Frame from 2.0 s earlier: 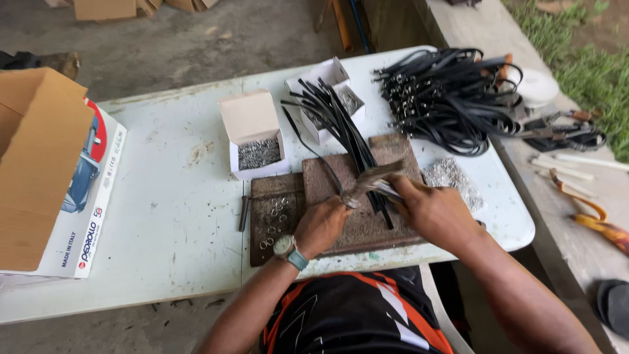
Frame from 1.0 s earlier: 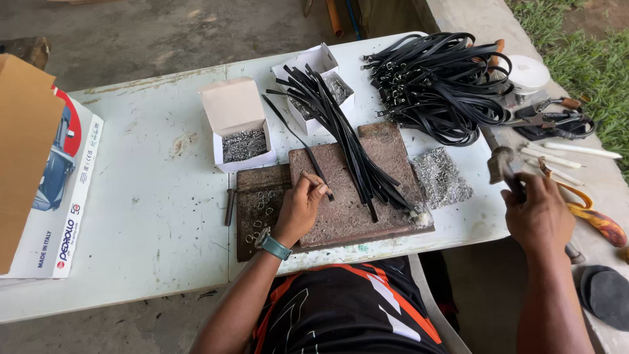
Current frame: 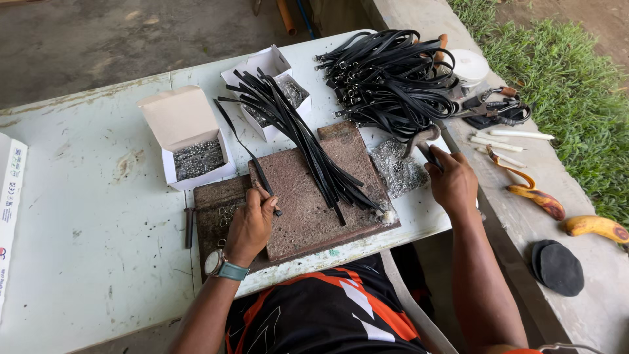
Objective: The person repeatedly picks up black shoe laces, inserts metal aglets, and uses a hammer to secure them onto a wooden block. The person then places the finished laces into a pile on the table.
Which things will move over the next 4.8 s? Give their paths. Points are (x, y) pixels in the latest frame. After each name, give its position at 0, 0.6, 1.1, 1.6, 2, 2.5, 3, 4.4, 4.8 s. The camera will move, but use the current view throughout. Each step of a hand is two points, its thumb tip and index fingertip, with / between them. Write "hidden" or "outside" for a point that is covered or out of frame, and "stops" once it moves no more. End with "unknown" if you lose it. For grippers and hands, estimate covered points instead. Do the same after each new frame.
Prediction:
metal claw hammer: (437, 165) (438, 185) (438, 185) (438, 185) (438, 185) (438, 185) (438, 185) (471, 138) (389, 130)
small metal punch rod: (267, 200) (256, 194) (261, 214) (294, 222) (297, 214) (295, 204) (279, 192) (294, 204) (290, 203)
flat black lace: hidden (294, 141) (284, 154) (282, 155) (285, 149) (284, 150) (283, 152) (281, 151) (277, 149)
left hand: (276, 200)/(264, 201) (263, 192)/(261, 195) (267, 210)/(268, 207) (296, 226)/(292, 226) (300, 225)/(288, 225) (300, 207)/(294, 214) (290, 197)/(286, 195) (304, 207)/(297, 206) (300, 208)/(295, 211)
right hand: (430, 167)/(436, 149) (326, 213)/(337, 206) (319, 244)/(318, 229) (321, 249)/(316, 232) (315, 252)/(310, 229) (299, 251)/(298, 218) (300, 248)/(297, 215) (438, 135)/(457, 145) (375, 137)/(388, 132)

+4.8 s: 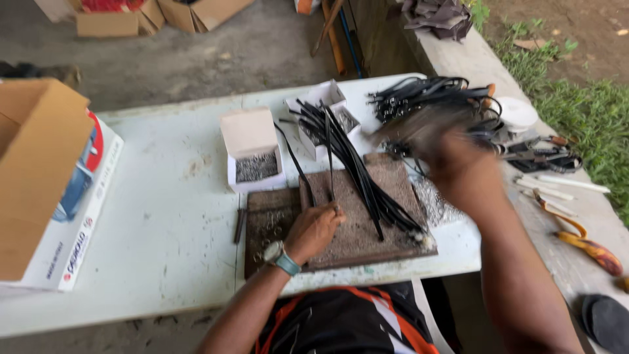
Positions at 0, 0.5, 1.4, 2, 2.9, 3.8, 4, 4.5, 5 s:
metal claw hammer: (440, 143) (454, 176) (432, 212) (501, 207) (487, 213) (493, 213) stops
small metal punch rod: (335, 208) (334, 206) (336, 207) (317, 197) (317, 199) (328, 208) (321, 208) (306, 198) (310, 218)
flat black lace: (329, 157) (328, 157) (325, 152) (321, 154) (321, 154) (335, 158) (336, 156) (298, 154) (301, 150)
left hand: (345, 214)/(339, 216) (341, 213)/(336, 217) (342, 210)/(335, 209) (324, 196)/(325, 200) (324, 199)/(326, 199) (334, 211)/(331, 210) (336, 206)/(332, 209) (317, 201)/(304, 208) (319, 216)/(311, 200)
right hand: (425, 150)/(438, 146) (450, 187)/(457, 175) (416, 216)/(407, 202) (482, 210)/(492, 197) (459, 201)/(471, 186) (387, 230)/(385, 217) (382, 236)/(380, 224) (382, 233)/(387, 221) (367, 224)/(366, 216)

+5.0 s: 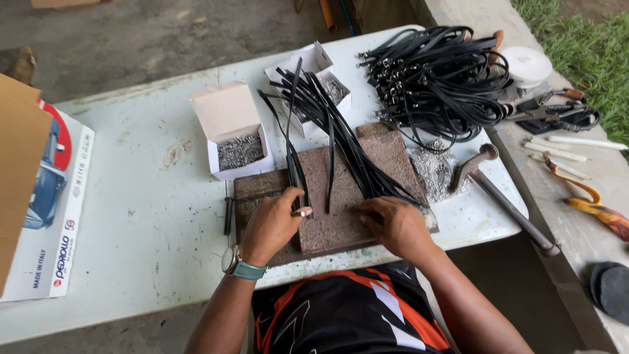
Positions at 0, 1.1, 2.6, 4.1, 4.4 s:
metal claw hammer: (500, 198) (500, 198) (497, 201) (524, 190) (505, 207)
small metal punch rod: (301, 212) (327, 191) (326, 188) (301, 185) (302, 215)
flat black lace: (331, 148) (329, 151) (331, 149) (327, 136) (314, 158)
left hand: (310, 210)/(301, 192) (336, 197)/(331, 209) (331, 195)/(326, 193) (316, 188)/(313, 186) (309, 214)/(306, 209)
right hand: (361, 216)/(361, 206) (337, 243)/(337, 210) (450, 193)/(460, 173) (506, 193)/(521, 180) (493, 203)/(504, 189)

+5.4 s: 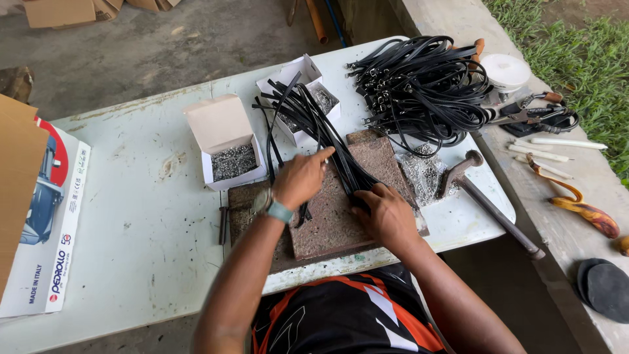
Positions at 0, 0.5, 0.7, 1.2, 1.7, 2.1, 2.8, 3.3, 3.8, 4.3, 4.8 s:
small metal punch rod: (322, 164) (288, 126) (306, 121) (277, 155) (343, 203) (323, 191) (292, 180) (311, 188) (313, 189) stops
flat black lace: (269, 145) (275, 143) (271, 135) (261, 143) (259, 153) stops
flat black lace: (317, 148) (310, 157) (310, 157) (278, 160) (260, 154) stops
flat black lace: hidden hidden hidden (322, 147) (316, 153) (305, 152) (299, 154) (297, 156) (297, 156) (297, 156) (302, 158)
left hand: (322, 167)/(327, 154) (300, 133)/(286, 143) (313, 122)/(308, 135) (288, 155)/(286, 151) (343, 210)/(338, 203) (324, 202)/(315, 209) (301, 180)/(298, 179) (322, 192)/(317, 189) (323, 197)/(320, 194) (322, 192)/(319, 191) (325, 192)/(322, 192)
right hand: (353, 209)/(357, 192) (354, 208)/(357, 192) (352, 208)/(356, 192) (345, 219)/(345, 203) (358, 215)/(359, 203) (334, 240)/(335, 215) (330, 237)/(326, 207) (330, 237)/(326, 208) (330, 236)/(327, 209) (331, 238)/(326, 209) (472, 211)/(487, 197)

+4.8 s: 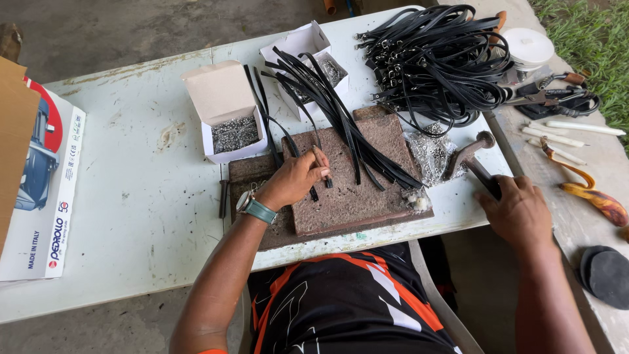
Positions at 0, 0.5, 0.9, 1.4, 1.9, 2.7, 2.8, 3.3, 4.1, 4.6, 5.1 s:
metal claw hammer: (491, 184) (552, 150) (419, 165) (380, 163) (530, 173) (497, 181) stops
small metal punch rod: (320, 165) (331, 171) (330, 172) (328, 173) (282, 147) (266, 164) (248, 160) (293, 175) (330, 155) (309, 154) (346, 177)
flat black lace: (313, 125) (308, 121) (305, 128) (304, 130) (299, 122) (269, 124) (269, 124) (269, 124) hidden hidden hidden
left hand: (330, 167)/(327, 167) (333, 180)/(332, 173) (328, 181)/(335, 165) (326, 180)/(326, 176) (276, 143)/(282, 143) (273, 155)/(274, 158) (252, 154)/(254, 157) (303, 175)/(303, 171) (329, 167)/(320, 172) (311, 160)/(303, 166) (329, 176)/(323, 178)
right hand: (480, 190)/(496, 177) (517, 147)/(530, 159) (416, 171)/(418, 155) (421, 162)/(425, 150) (517, 174)/(536, 167) (355, 190)/(356, 162) (316, 188)/(322, 154) (344, 201)/(347, 186) (362, 193)/(359, 178) (322, 196)/(342, 155) (339, 227)/(342, 188)

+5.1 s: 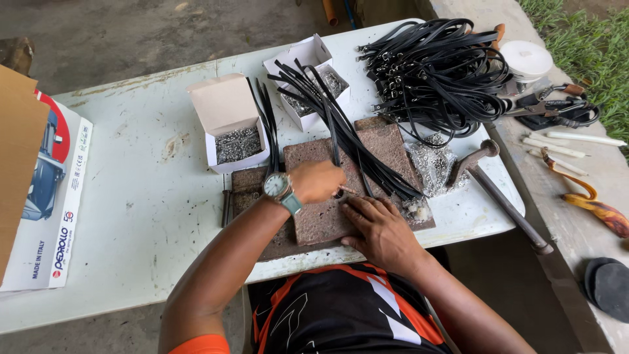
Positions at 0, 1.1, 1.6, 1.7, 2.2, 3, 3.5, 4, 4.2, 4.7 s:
metal claw hammer: (496, 196) (496, 196) (496, 196) (496, 196) (496, 196) (496, 196) (496, 196) (496, 196) (494, 197) (535, 159)
small metal punch rod: (346, 190) (333, 201) (333, 186) (335, 186) (334, 190) (300, 158) (310, 181) (316, 182) (321, 181) (331, 179)
flat black lace: (333, 136) (335, 136) (309, 124) (307, 126) (311, 126) (307, 130) (306, 134) (307, 137) (305, 135) (307, 129)
left hand: (329, 188)/(324, 190) (321, 202)/(316, 197) (324, 190)/(322, 188) (324, 190)/(320, 188) (325, 188)/(318, 190) (302, 169)/(311, 167) (321, 185)/(316, 178) (325, 190)/(322, 185) (326, 188)/(325, 186) (331, 188)/(329, 186)
right hand: (338, 240)/(342, 201) (336, 218)/(343, 184) (333, 202)/(327, 171) (347, 203)/(351, 167) (336, 225)/(335, 198) (333, 225)/(330, 197) (333, 225)/(330, 197) (432, 206)/(434, 185) (485, 194)/(505, 175) (506, 160)/(521, 166)

